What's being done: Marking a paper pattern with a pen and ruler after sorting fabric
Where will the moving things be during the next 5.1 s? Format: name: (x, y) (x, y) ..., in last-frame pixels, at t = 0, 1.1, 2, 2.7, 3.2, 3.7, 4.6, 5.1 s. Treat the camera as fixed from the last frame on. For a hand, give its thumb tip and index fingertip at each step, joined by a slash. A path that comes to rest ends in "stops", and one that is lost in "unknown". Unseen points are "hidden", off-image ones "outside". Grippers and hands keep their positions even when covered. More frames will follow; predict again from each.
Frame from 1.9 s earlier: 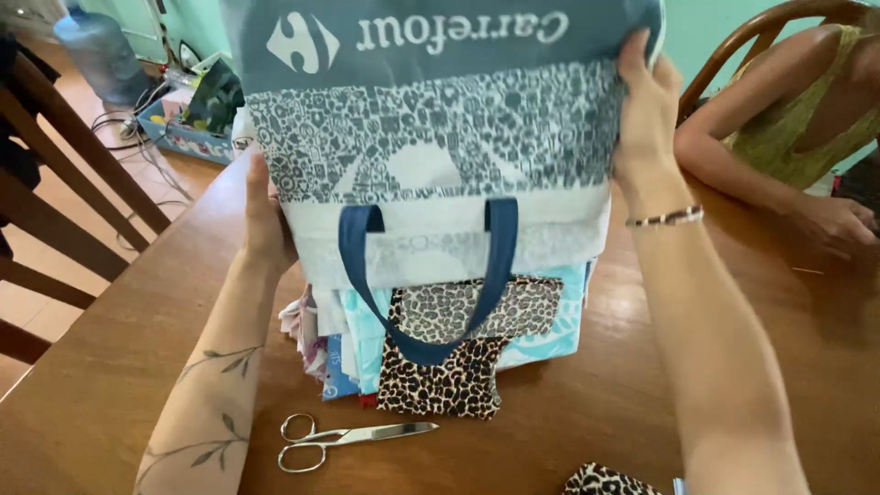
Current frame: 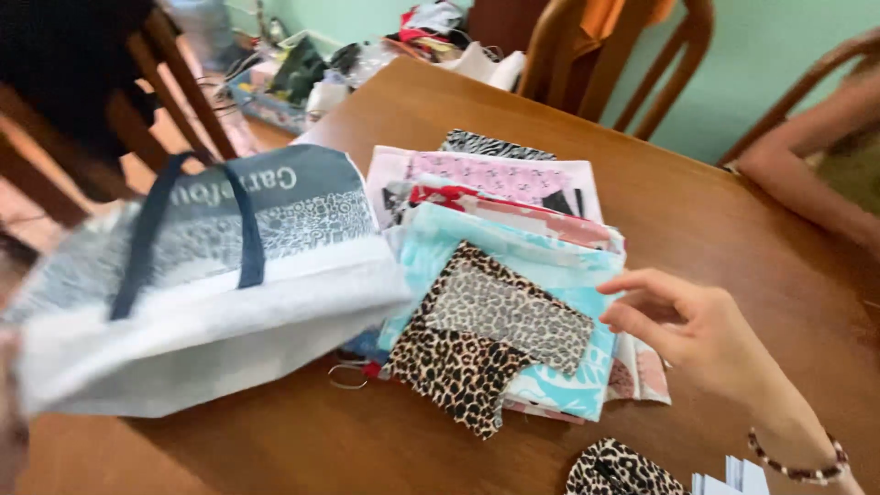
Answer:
Carrefour tote bag: hidden (204, 179) hidden hidden hidden (230, 183) stops
stack of folded fabrics: (488, 282) (488, 282) (497, 270) (491, 206) (496, 203) (488, 205) (513, 193) (513, 193)
leopard-print zipper pouch: (622, 472) (622, 472) (622, 472) (622, 472) (622, 472) (622, 472) (622, 472) (595, 433)
right hand: (611, 313)/(601, 295) (685, 358)/(674, 356) (594, 361)/(569, 337) (568, 259)/(579, 222) (517, 308)/(516, 266) (572, 265)/(566, 253) (630, 469)/(638, 435) outside/(540, 431)

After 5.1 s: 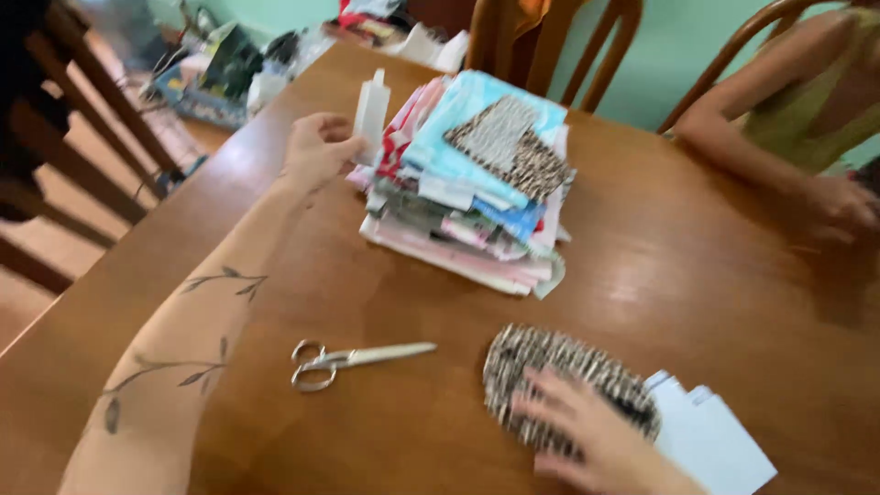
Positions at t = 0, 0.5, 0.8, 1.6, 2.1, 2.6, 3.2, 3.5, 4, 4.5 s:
translucent plastic case: (370, 118) (289, 238) (349, 354) (332, 323) (346, 345) (459, 323) (493, 297) stops
leopard-print zipper pouch: (567, 392) (575, 357) (575, 357) (575, 357) (575, 357) (590, 359) (687, 420) (630, 456) outside outside
left hand: (366, 138)/(353, 122) (312, 280)/(311, 252) (353, 381)/(334, 351) (313, 322)/(323, 309) (329, 349)/(350, 333) (464, 346)/(463, 313) (547, 360)/(556, 305) (592, 418)/(589, 395) (592, 452)/(582, 456) (600, 464)/(587, 476)
right hand: (534, 458)/(516, 397) (455, 160)/(438, 152) (405, 106)/(411, 72) (384, 183)/(382, 167) (437, 302)/(438, 292) (560, 403)/(565, 369) (755, 457)/(757, 445) (693, 472)/(679, 472) (642, 482)/(647, 428) (600, 479)/(613, 463)

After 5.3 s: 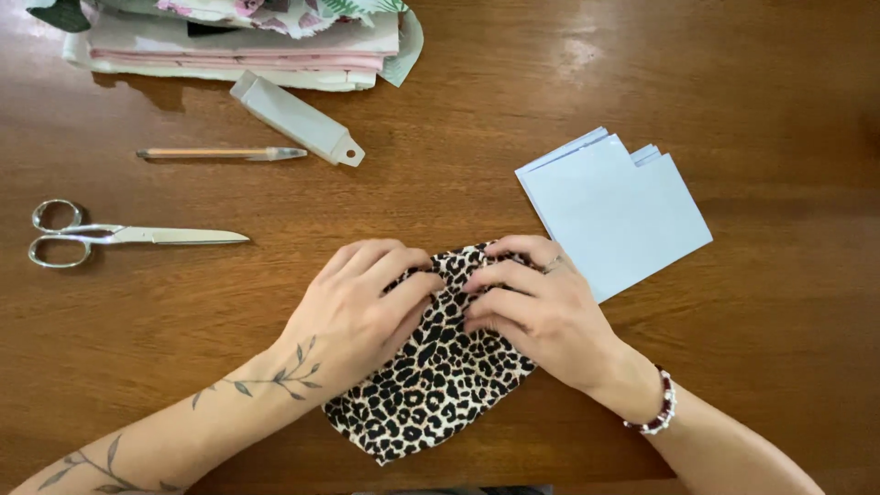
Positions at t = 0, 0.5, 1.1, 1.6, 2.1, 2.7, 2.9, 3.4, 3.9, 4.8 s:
leopard-print zipper pouch: (433, 355) (427, 361) (427, 361) (427, 361) (427, 361) (412, 389) (423, 401) (435, 374) (410, 347) (428, 357)
teal plastic ruler: outside outside outside (865, 299) outside (667, 257) (688, 239) (590, 263) (685, 342) (672, 412)
left hand: (426, 295)/(435, 283) (418, 300)/(429, 289) (375, 368)/(381, 316) (357, 398)/(355, 345) (308, 379)/(315, 351) (346, 401)/(321, 402) outside (360, 456)/(333, 451) (338, 385)/(303, 334) (354, 390)/(325, 355)
right hand: (467, 310)/(472, 316) (735, 486)/(723, 474) outside (865, 328)/outside outside/(860, 298) (647, 263)/(615, 250) (668, 277)/(630, 266) (577, 343)/(594, 348) (699, 379)/(675, 319) (707, 463)/(708, 483)

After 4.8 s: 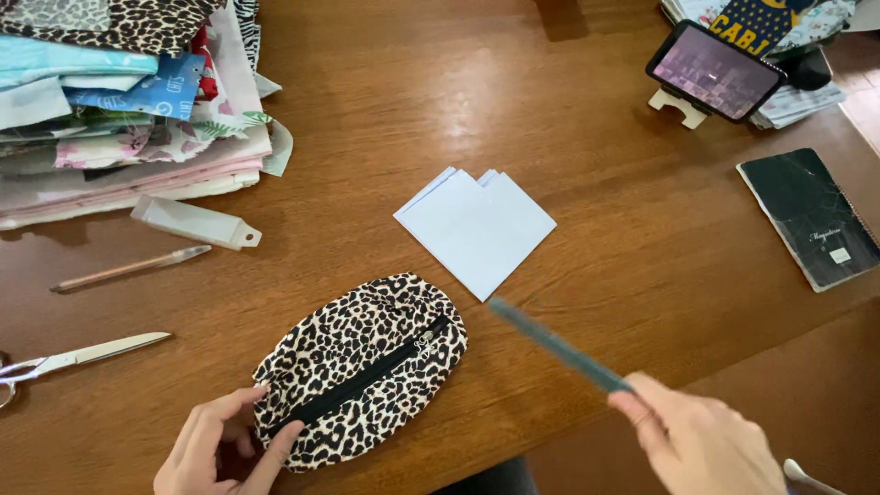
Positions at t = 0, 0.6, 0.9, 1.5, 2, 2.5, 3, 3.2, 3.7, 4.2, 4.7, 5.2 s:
leopard-print zipper pouch: (360, 371) (361, 370) (378, 401) (376, 418) (386, 408) (374, 426) (349, 393) (345, 391) (356, 390) (378, 349) (395, 379) (404, 346)
teal plastic ruler: (571, 355) (523, 291) (436, 344) (447, 325) (480, 349) (501, 352) (424, 289) (409, 244) (426, 275) (431, 270) stops
left hand: (298, 416)/(264, 391) (290, 425)/(253, 375) (298, 432)/(290, 408) (256, 437)/(265, 432) (300, 488)/(295, 464) outside (242, 396)/(249, 379) (256, 392)/(258, 367) (439, 342)/(413, 316) (393, 272)/(410, 278) (426, 295)/(427, 295) (393, 259)/(396, 261)
right hand: (602, 384)/(614, 402) (544, 347)/(536, 333) (437, 357)/(436, 329) (477, 345)/(469, 348) (509, 342)/(498, 347) (500, 355)/(493, 355) (462, 308)/(459, 313) (442, 272)/(438, 255) (423, 290)/(414, 260) (454, 272)/(434, 250) (429, 362)/(443, 296) (476, 313)/(480, 305)

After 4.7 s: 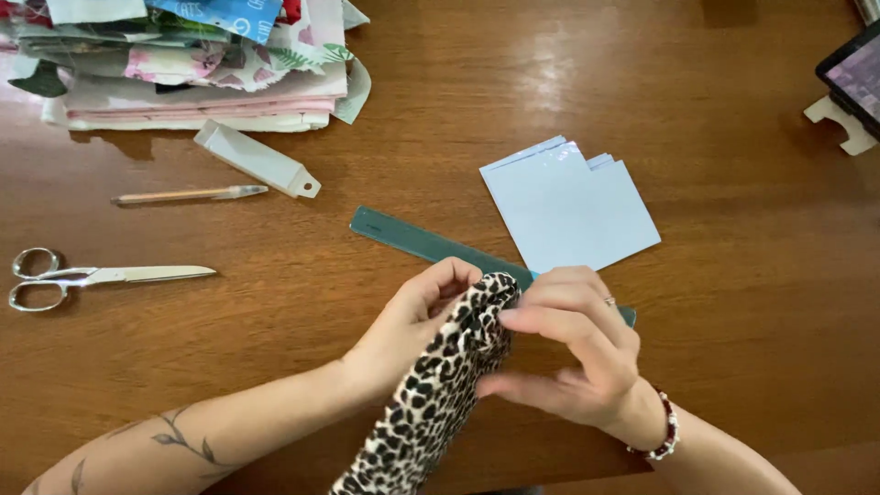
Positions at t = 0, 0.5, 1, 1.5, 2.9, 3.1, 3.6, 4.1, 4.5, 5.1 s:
leopard-print zipper pouch: (433, 392) (450, 359) (446, 389) (445, 386) (387, 359) (414, 389) (534, 176) (524, 112) stops
white paper pattern: (571, 209) (571, 209) (571, 209) (571, 209) (567, 208) (577, 208) (854, 76) outside (490, 431) (402, 368)
left hand: (485, 299)/(486, 299) (457, 250)/(460, 255) (495, 342)/(518, 309) (470, 283)/(497, 276) (433, 287)/(423, 266) (476, 313)/(497, 294) (514, 102)/(505, 109) (613, 292)/(670, 233) (438, 426)/(473, 403) (285, 313)/(253, 238)
right hand: (477, 388)/(510, 316) (544, 344)/(553, 338) (522, 367)/(525, 372) (533, 330)/(535, 301) (582, 251)/(630, 182) (622, 208)/(659, 185) outside unknown

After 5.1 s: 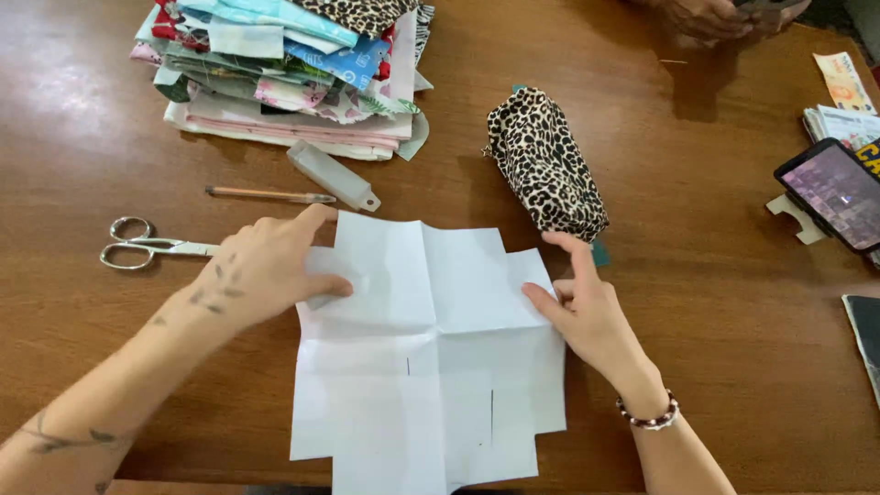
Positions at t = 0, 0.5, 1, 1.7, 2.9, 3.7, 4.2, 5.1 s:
white paper pattern: (432, 351) (430, 355) (427, 333) stops
left hand: (346, 287)/(328, 225) (455, 401)/(454, 303) (449, 402)/(460, 281) (452, 361)/(461, 271) (438, 378)/(447, 239) (439, 365)/(445, 239) stops
right hand: (531, 290)/(546, 246) (527, 294)/(529, 278) (439, 371)/(429, 355) (453, 384)/(452, 376) (496, 315)/(497, 274) (483, 364)/(478, 268) (483, 365)/(477, 269) (485, 346)/(481, 271)

